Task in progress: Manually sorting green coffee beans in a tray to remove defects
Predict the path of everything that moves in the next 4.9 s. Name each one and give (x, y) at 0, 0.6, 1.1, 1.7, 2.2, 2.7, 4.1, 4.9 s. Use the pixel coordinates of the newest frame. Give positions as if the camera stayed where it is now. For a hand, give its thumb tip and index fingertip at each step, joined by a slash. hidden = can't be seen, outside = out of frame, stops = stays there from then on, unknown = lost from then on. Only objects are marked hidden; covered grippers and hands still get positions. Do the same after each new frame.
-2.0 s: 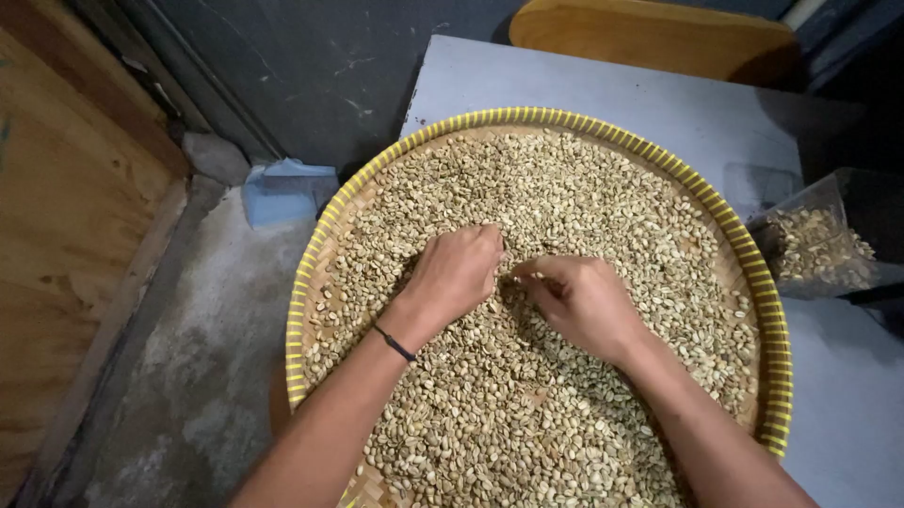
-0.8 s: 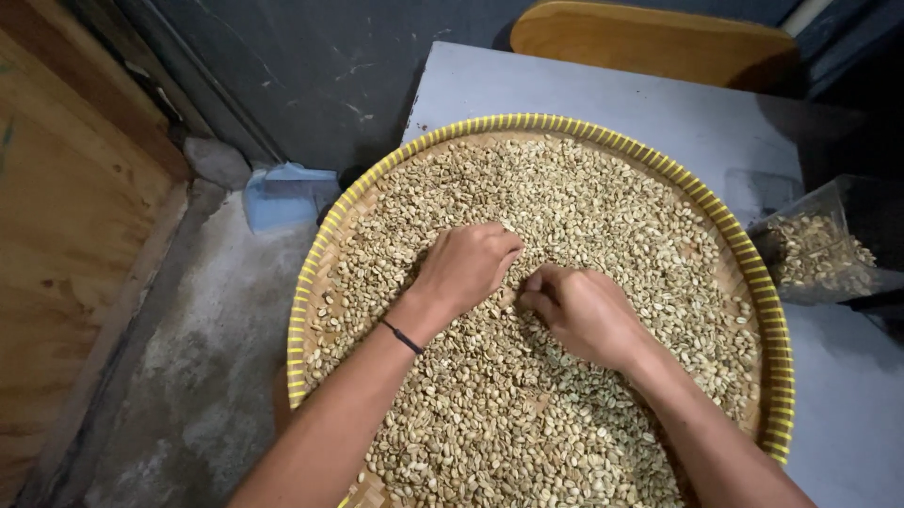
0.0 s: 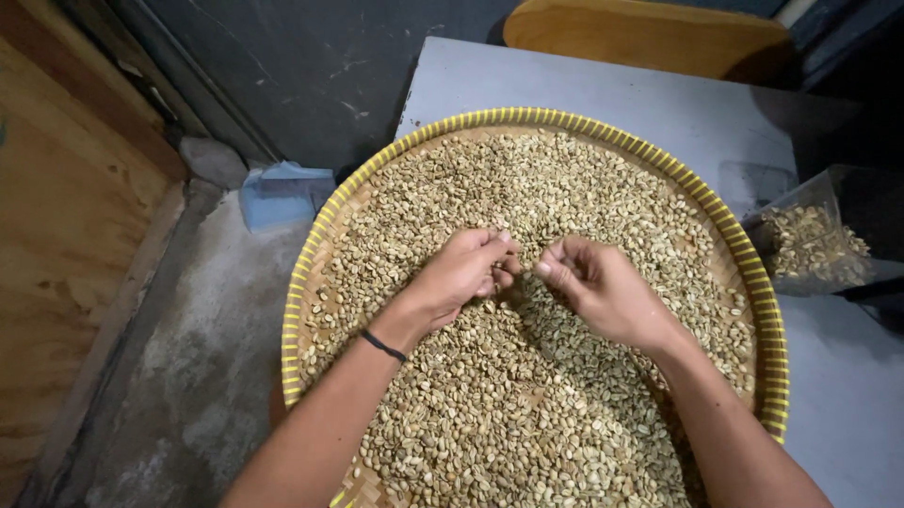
small handful of coffee beans: (499, 268) hidden hidden hidden hidden (481, 253) (569, 359) hidden
left hand: (507, 239)/(521, 253) (497, 247)/(500, 270) (503, 272)/(504, 276) (525, 270)/(533, 270) (514, 253)/(508, 267) (501, 220)/(496, 242) (593, 302)/(582, 249) (525, 436)/(518, 374)
right hand: (545, 270)/(543, 285) (534, 298)/(530, 295) (567, 278)/(558, 270) (584, 292)/(571, 282) (538, 296)/(524, 289) (530, 309)/(524, 304) (542, 306)/(536, 313) (638, 209)/(644, 232)

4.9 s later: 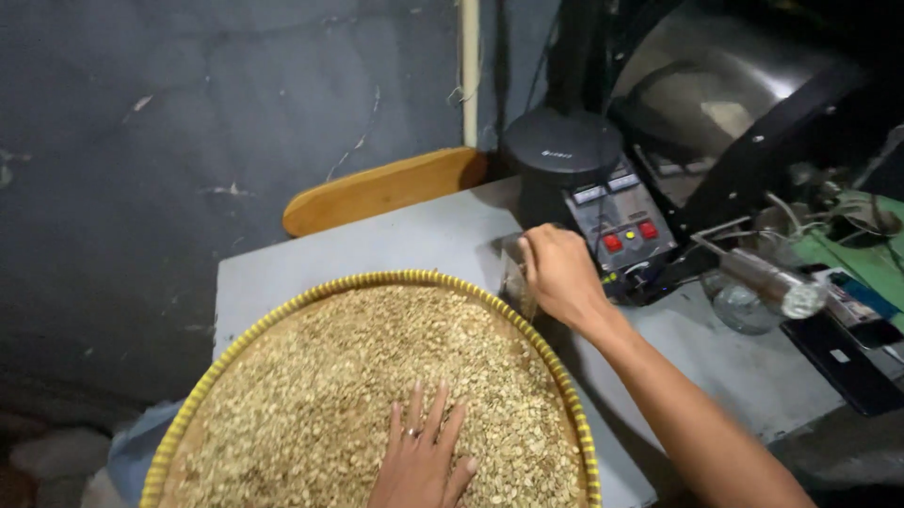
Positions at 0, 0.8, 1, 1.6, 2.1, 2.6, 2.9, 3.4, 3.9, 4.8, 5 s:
left hand: (477, 458)/(463, 403) (452, 357)/(421, 299) (434, 334)/(414, 285) (451, 352)/(422, 294) (447, 308)/(455, 298) (435, 323)/(448, 320) (445, 343)/(449, 336) (442, 317)/(445, 319) (440, 347)/(444, 339) (432, 316)/(443, 313) (439, 344)/(450, 343)
right hand: (520, 242)/(533, 259) (443, 339)/(463, 269) (408, 401)/(408, 328) (512, 437)/(467, 399) (496, 314)/(490, 317) (482, 326)/(488, 317) (501, 311)/(506, 305) (477, 346)/(468, 343) (481, 349)/(486, 341) (500, 366)/(493, 365) (501, 349)/(496, 353)

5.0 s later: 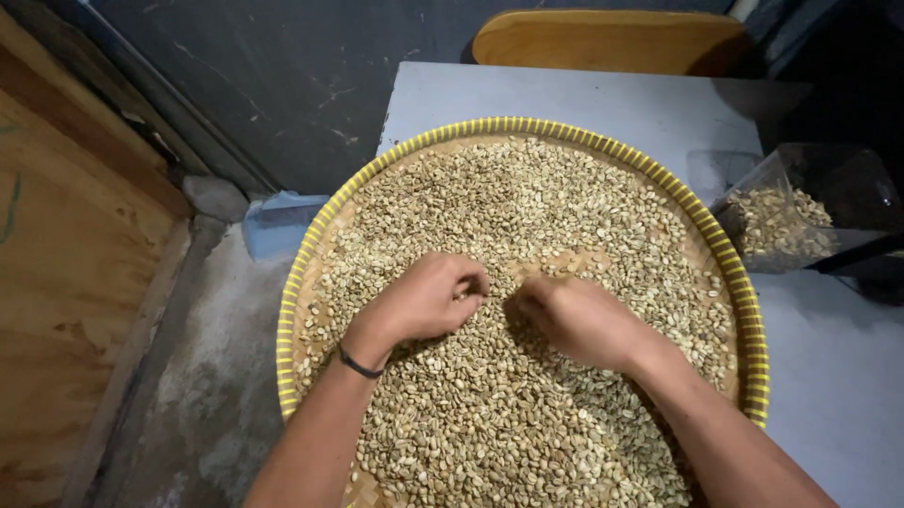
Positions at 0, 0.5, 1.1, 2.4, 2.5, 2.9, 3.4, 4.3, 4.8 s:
left hand: (472, 301)/(483, 302) (488, 289)/(490, 295) (482, 298)/(491, 292) (464, 240)/(466, 257) (455, 235)/(461, 245) (486, 305)/(493, 307) (475, 260)/(477, 267) (453, 274)/(464, 274) (461, 290)/(466, 285)
right hand: (537, 317)/(530, 322) (527, 323)/(532, 321) (553, 284)/(551, 279) (519, 326)/(515, 327) (523, 327)/(510, 321) (534, 280)/(540, 283) (525, 298)/(520, 292) (491, 297)/(484, 295) (528, 267)/(518, 260)

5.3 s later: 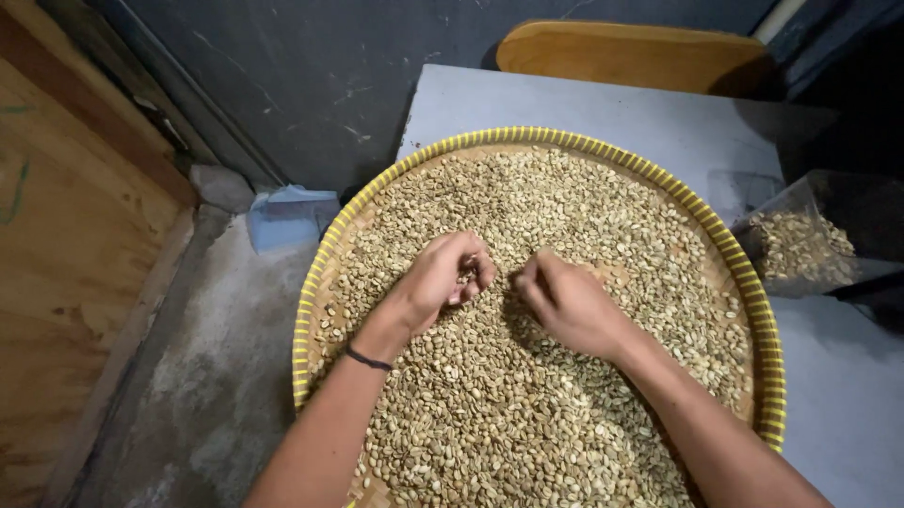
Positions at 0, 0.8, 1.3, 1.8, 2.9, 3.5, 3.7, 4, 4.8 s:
left hand: (479, 240)/(489, 261) (506, 292)/(511, 299) (467, 274)/(471, 271) (451, 259)/(468, 245) (473, 263)/(476, 274) (482, 251)/(476, 269) (470, 255)/(463, 265) (487, 316)/(501, 305) (470, 241)/(480, 258)
right hand: (521, 294)/(525, 293) (523, 283)/(509, 261) (554, 247)/(553, 265) (501, 295)/(488, 284) (517, 284)/(507, 281) (535, 295)/(525, 300) (523, 310)/(516, 307) (525, 316)/(529, 316) (527, 316)/(515, 311)

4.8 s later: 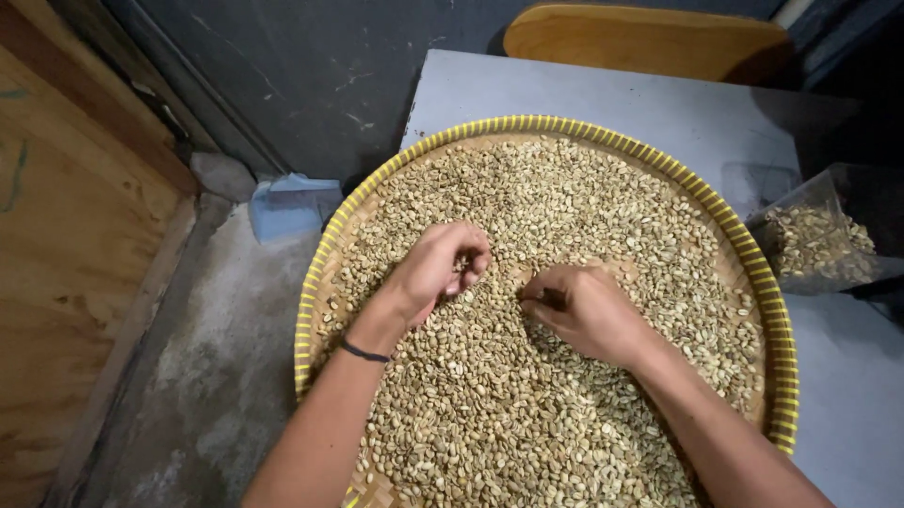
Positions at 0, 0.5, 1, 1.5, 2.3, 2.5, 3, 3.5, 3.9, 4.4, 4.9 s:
left hand: (479, 234)/(489, 252) (504, 302)/(505, 311) (472, 236)/(471, 246) (502, 279)/(502, 286) (481, 211)/(468, 190) (545, 255)/(537, 237) (596, 309)/(582, 309) (507, 287)/(510, 280) (477, 236)/(487, 224) (531, 184)/(532, 176) (556, 304)/(554, 299)
right hand: (536, 313)/(524, 307) (577, 271)/(569, 269) (525, 306)/(516, 299) (587, 262)/(574, 243) (602, 264)/(589, 253) (610, 255)/(601, 248) (589, 256)/(575, 232) (562, 267)/(548, 251) (539, 280)/(534, 267) (631, 216)/(616, 223) (594, 241)/(566, 230)

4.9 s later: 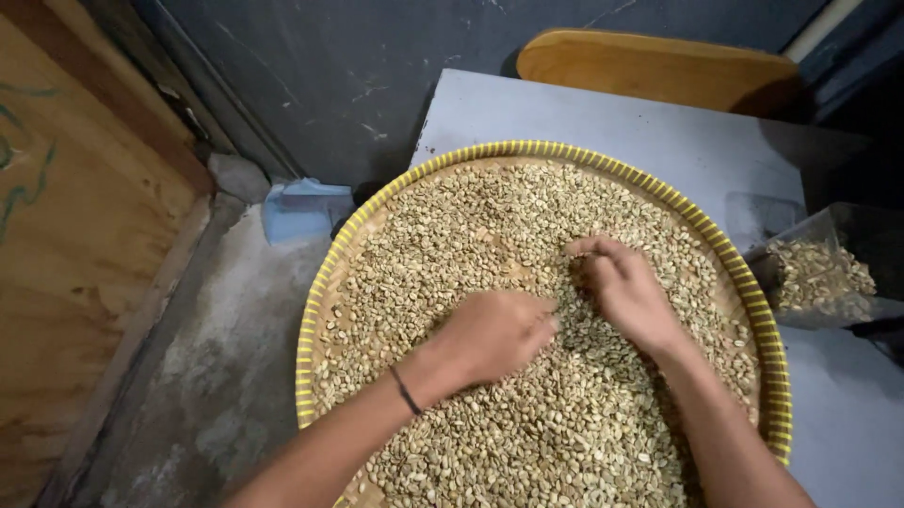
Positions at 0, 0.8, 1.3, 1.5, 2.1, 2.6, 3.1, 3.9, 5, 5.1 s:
small handful of coffee beans: hidden hidden hidden (445, 254) hidden hidden hidden (461, 267) hidden hidden
left hand: (551, 326)/(549, 320) (498, 271)/(503, 272) (481, 245)/(478, 252) (452, 223)/(461, 239) (475, 255)/(471, 260) (494, 262)/(500, 272) (517, 327)/(519, 329) (473, 243)/(484, 245) (514, 271)/(513, 273) (508, 270)/(505, 270)
right hand: (591, 266)/(565, 253) (545, 298)/(536, 279) (508, 273)/(504, 267) (513, 287)/(513, 290) (507, 257)/(496, 255) (515, 268)/(523, 268) (568, 288)/(565, 305) (572, 281)/(573, 278) (587, 253)/(573, 252) (586, 253)/(560, 259)

